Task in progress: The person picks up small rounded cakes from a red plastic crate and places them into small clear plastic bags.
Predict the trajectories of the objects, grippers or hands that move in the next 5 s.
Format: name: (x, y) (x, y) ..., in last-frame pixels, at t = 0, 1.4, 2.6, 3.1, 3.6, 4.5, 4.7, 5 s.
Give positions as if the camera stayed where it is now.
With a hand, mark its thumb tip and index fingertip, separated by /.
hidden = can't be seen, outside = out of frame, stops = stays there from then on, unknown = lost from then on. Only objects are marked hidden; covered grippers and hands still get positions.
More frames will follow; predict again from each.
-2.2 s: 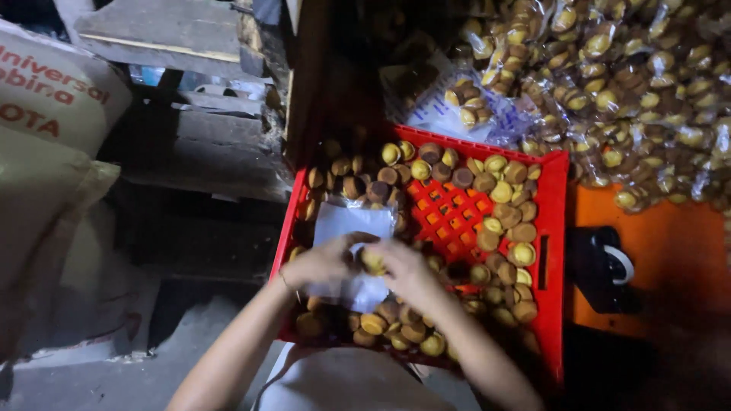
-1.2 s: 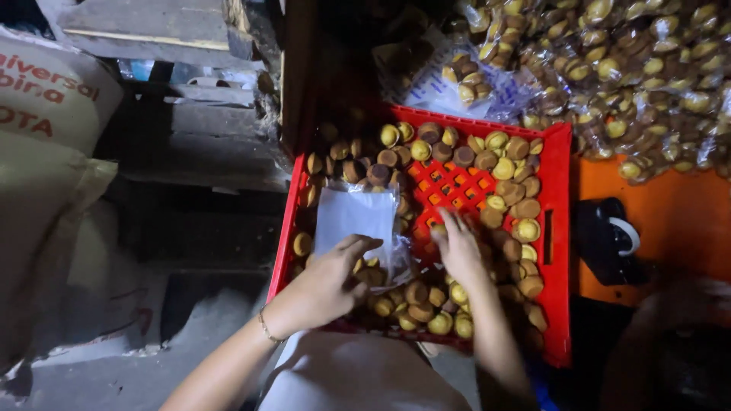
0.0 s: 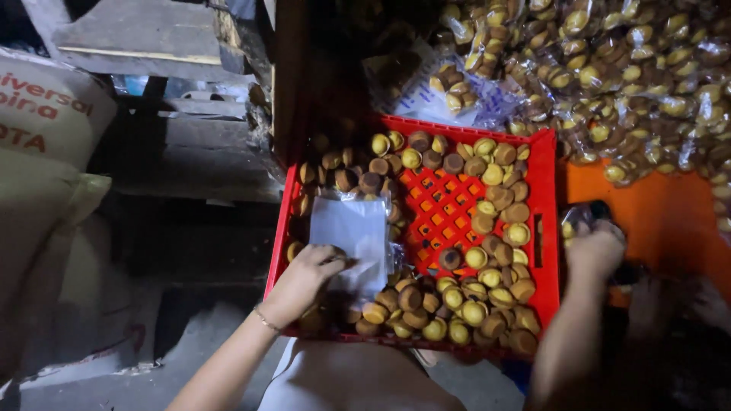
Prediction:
small clear plastic bag: (352, 253) (360, 289) (356, 297) (358, 304) (373, 301) (373, 298) (395, 279) (392, 292)
handful of small round cakes: (512, 223) (515, 224) (494, 213) (505, 188) (488, 198) (400, 259) (377, 266) (366, 271)
left hand: (337, 271)/(353, 265) (348, 272)/(354, 267) (342, 285)/(351, 280) (343, 290)/(351, 284) (350, 288)/(362, 283) (388, 284)/(394, 265) (391, 311)/(423, 295) (369, 303)/(399, 270)
right hand: (575, 229)/(576, 222) (509, 224)/(531, 214) (486, 222)/(505, 209) (498, 204)/(509, 181) (473, 215)/(494, 193) (393, 278)/(402, 247) (371, 270)/(376, 260) (439, 259)/(455, 247)

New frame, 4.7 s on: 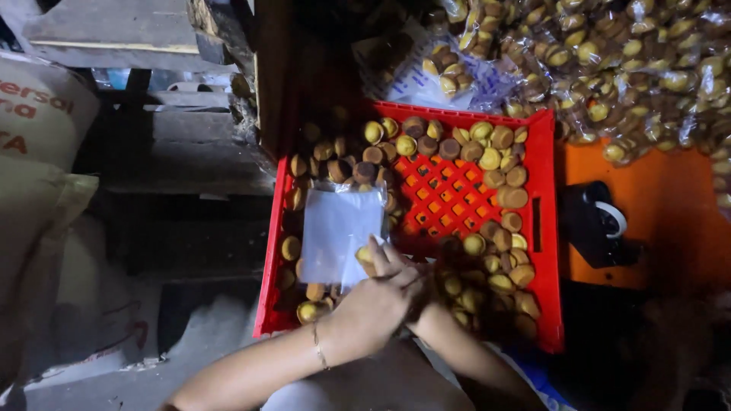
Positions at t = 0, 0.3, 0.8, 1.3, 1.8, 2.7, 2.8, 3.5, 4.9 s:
small clear plastic bag: (386, 274) (380, 292) (386, 291) (381, 293) (597, 249) (575, 209) hidden hidden hidden
small clear plastic bag: hidden hidden hidden hidden (324, 314) (354, 284) (338, 262) (334, 255) (407, 229)
handful of small round cakes: (371, 258) (358, 266) (383, 280) (509, 257) (591, 243) hidden hidden hidden hidden
handful of small round cakes: hidden hidden hidden hidden hidden (489, 166) (480, 159) (485, 136) (389, 230)
left hand: (385, 305)/(417, 288) (361, 298)/(391, 264) (377, 289)/(395, 254) (393, 284)/(403, 246) (319, 284)/(331, 281) (336, 240)/(320, 246) (318, 242)/(328, 234) (297, 260)/(312, 251) (398, 240)/(405, 210)
right hand: (365, 263)/(370, 251) (435, 248)/(450, 235) (417, 264)/(422, 250) (391, 275)/(386, 262) (638, 249)/(655, 247) (392, 269)/(398, 269) (443, 198)/(444, 171) (473, 147)/(497, 131) (459, 206)/(445, 198)

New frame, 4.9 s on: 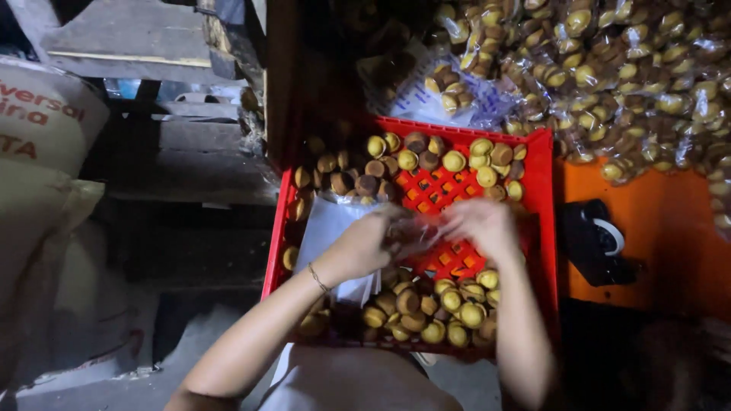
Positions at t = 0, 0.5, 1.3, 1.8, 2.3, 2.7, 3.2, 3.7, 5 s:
small clear plastic bag: (411, 237) (423, 241) (442, 258) (421, 246) (591, 258) (572, 236) hidden hidden hidden
small clear plastic bag: hidden hidden hidden hidden (342, 249) (351, 271) (337, 271) (217, 192) (339, 235)
handful of small round cakes: (394, 237) (411, 245) (428, 262) (426, 254) (585, 256) hidden hidden hidden hidden
handful of small round cakes: hidden hidden hidden hidden hidden hidden (436, 153) (436, 153) (444, 134)
left hand: (401, 248)/(408, 219) (403, 244)/(418, 220) (420, 267)/(436, 237) (420, 244)/(428, 237) (322, 306)/(335, 295) (354, 264)/(350, 266) (315, 253)/(312, 256) (196, 258)/(188, 212) (292, 271)/(316, 233)
right hand: (461, 216)/(447, 207) (482, 242)/(479, 221) (493, 251)/(505, 233) (430, 254)/(431, 238) (608, 253)/(611, 239) (371, 274)/(366, 248) (389, 254)/(377, 255) (395, 216)/(388, 221) (423, 137)/(458, 121)

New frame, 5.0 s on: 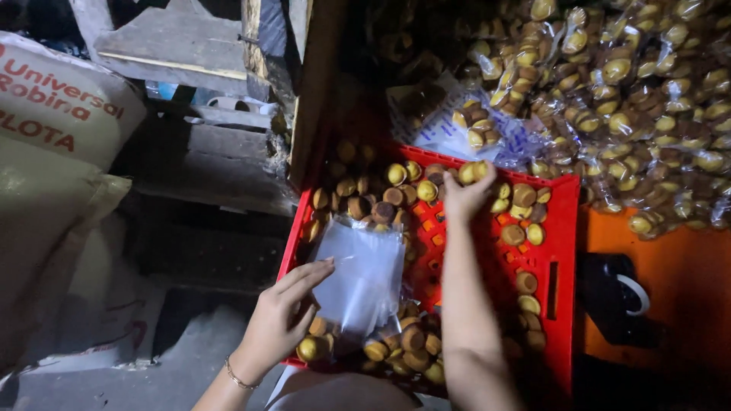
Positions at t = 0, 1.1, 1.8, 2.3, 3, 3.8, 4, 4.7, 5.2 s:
small clear plastic bag: (360, 291) (395, 305) (428, 308) (435, 313) (626, 324) (601, 285) hidden hidden hidden
small clear plastic bag: hidden hidden hidden hidden (349, 285) (357, 312) (356, 306) (350, 311) (348, 309)
handful of small round cakes: (471, 174) (386, 268) (423, 312) (425, 307) (624, 319) hidden hidden hidden hidden
handful of small round cakes: hidden hidden hidden hidden hidden (497, 201) (495, 189) (389, 171) (391, 183)
left hand: (304, 304)/(333, 269) (407, 322)/(426, 302) (421, 314)/(431, 284) (410, 302)/(448, 280) (322, 347)/(340, 339) (335, 270)/(325, 278) (328, 292)/(339, 282) (312, 301)/(330, 289) (308, 302)/(332, 296)
right hand: (449, 174)/(487, 163) (398, 297)/(388, 276) (446, 312)/(452, 309) (468, 320)/(479, 322) (649, 321)/(650, 319) (407, 289)/(398, 286) (477, 193)/(505, 184) (398, 186)/(393, 166) (395, 198)/(397, 173)

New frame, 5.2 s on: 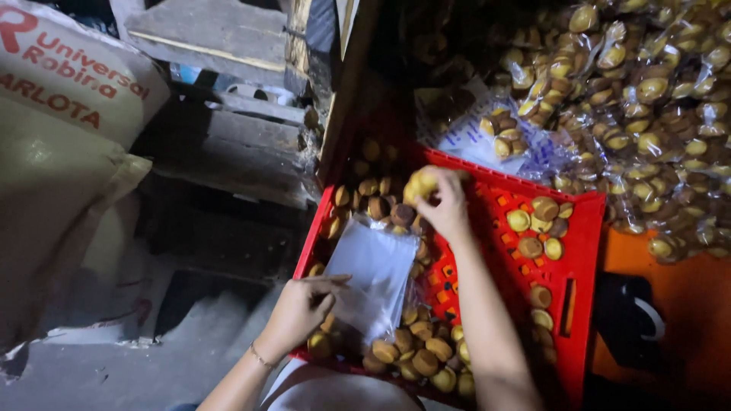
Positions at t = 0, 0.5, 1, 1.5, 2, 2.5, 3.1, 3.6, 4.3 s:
small clear plastic bag: (368, 311) (390, 300) (406, 278) (450, 296) (465, 310) (464, 320) (569, 352) (620, 311) (620, 311)
small clear plastic bag: hidden hidden hidden hidden hidden hidden (369, 280) (383, 309) (367, 313)
handful of small round cakes: (420, 186) (406, 200) (403, 260) (442, 306) (454, 320) (449, 331) (560, 352) (607, 314) (607, 314)
handful of small round cakes: hidden hidden hidden hidden hidden hidden (484, 322) (490, 304) (499, 278)
left hand: (328, 300)/(352, 296) (365, 273)/(381, 265) (413, 284)/(421, 261) (438, 308)/(456, 278) (452, 327)/(471, 291) (454, 330)/(474, 303) (359, 340)/(379, 322) (390, 305)/(387, 308) (344, 288)/(363, 281)
right hand: (419, 201)/(423, 176) (406, 226)/(405, 181) (410, 296)/(409, 284) (525, 289)/(541, 275) (473, 350)/(470, 329) (517, 335)/(535, 329) (594, 365)/(570, 335) (470, 295)/(482, 269) (486, 278)/(494, 269)

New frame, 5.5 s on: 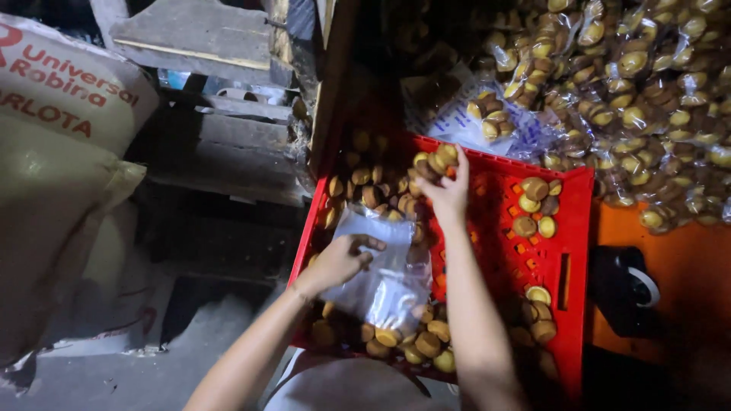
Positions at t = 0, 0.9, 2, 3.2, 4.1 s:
small clear plastic bag: (388, 291) (362, 258) (395, 266) (629, 285) (597, 285)
small clear plastic bag: hidden hidden hidden (371, 279) (325, 314)
handful of small round cakes: (434, 163) (341, 246) (386, 267) hidden hidden
left hand: (371, 257)/(386, 249) (348, 250)/(356, 216) (385, 252)/(399, 221) (369, 281)/(387, 274) (347, 278)/(332, 277)
right hand: (408, 187)/(449, 149) (401, 172)/(409, 160) (447, 211)/(455, 194) (578, 269)/(604, 262) (352, 291)/(345, 283)

